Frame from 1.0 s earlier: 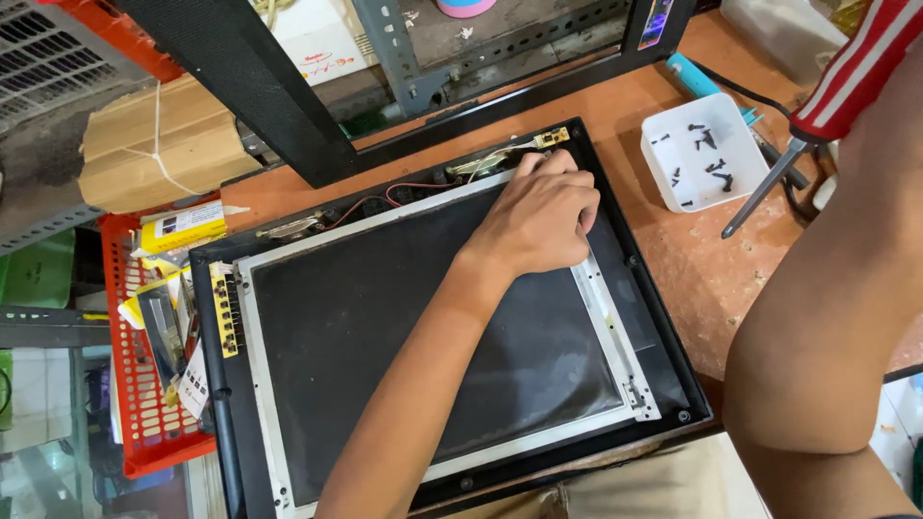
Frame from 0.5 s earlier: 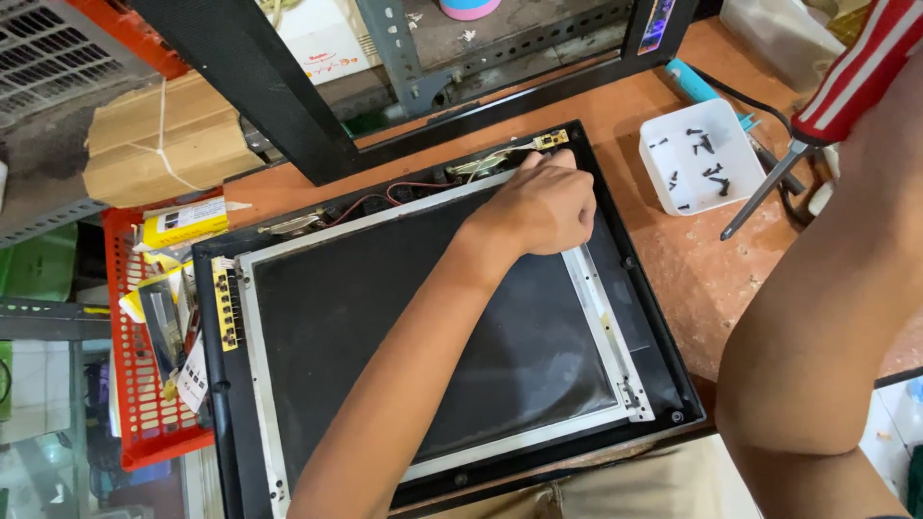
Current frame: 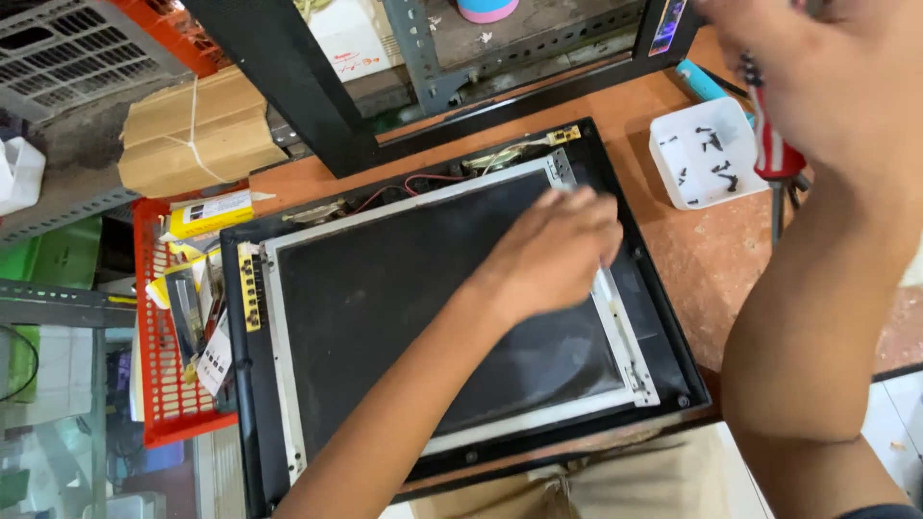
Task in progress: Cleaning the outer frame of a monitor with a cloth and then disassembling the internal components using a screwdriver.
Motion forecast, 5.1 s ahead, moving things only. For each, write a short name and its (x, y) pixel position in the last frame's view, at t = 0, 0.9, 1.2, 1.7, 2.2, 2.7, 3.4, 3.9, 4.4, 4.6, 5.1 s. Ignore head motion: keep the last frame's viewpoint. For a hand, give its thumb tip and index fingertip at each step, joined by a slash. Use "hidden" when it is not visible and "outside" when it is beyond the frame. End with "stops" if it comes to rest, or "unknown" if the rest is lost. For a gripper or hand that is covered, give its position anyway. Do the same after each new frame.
stars-and-stripes screwdriver: (774, 141) (711, 299) (698, 330) (787, 316) (787, 338) (788, 368) (444, 499) outside outside outside outside
long metal bracket strip: (606, 288) (597, 267) (601, 264) (693, 259) (662, 231) (665, 277) hidden hidden hidden hidden hidden
opened black LCD monitor: (450, 314) (450, 314) (450, 314) (450, 314) (450, 314) (452, 313) (461, 331) (431, 343) stops
left hand: (590, 259)/(596, 264) (616, 398)/(630, 358) (615, 382)/(623, 354) (617, 381)/(612, 382) (600, 410)/(610, 372) (248, 420)/(227, 363) (281, 428)/(259, 383) (336, 468)/(333, 451) (336, 467)/(338, 457) stops
right hand: outside/(757, 29) (608, 281)/(624, 280) (612, 273)/(619, 274) (697, 245)/(696, 259) (677, 223)/(696, 234) (891, 222)/(872, 298) (504, 400)/(494, 445) outside outside (191, 518)/(256, 515) outside/(256, 517)

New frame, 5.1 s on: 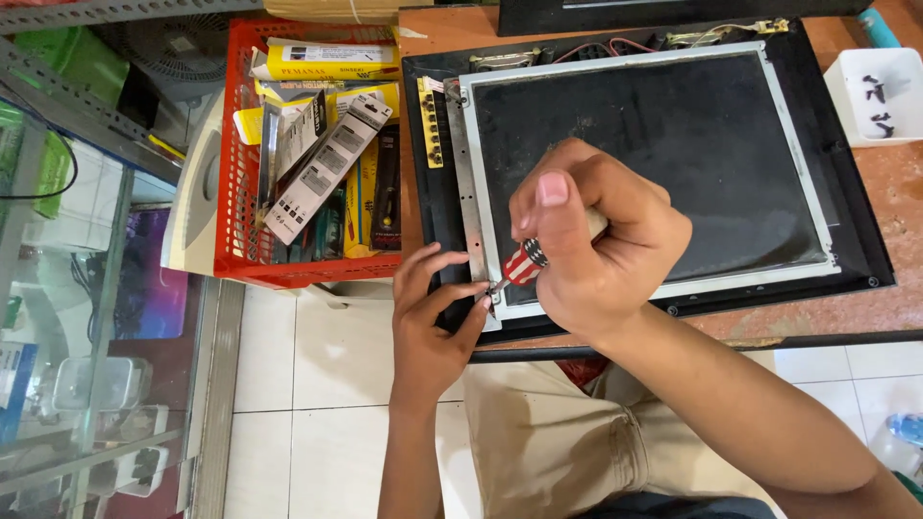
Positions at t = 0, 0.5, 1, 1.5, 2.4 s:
stars-and-stripes screwdriver: (524, 262) (520, 234) (493, 255) (527, 252) (524, 229)
right hand: (553, 178)/(554, 235) (472, 192)/(513, 249) (454, 200)/(461, 200) (524, 234)/(514, 184) (475, 238)/(511, 178)

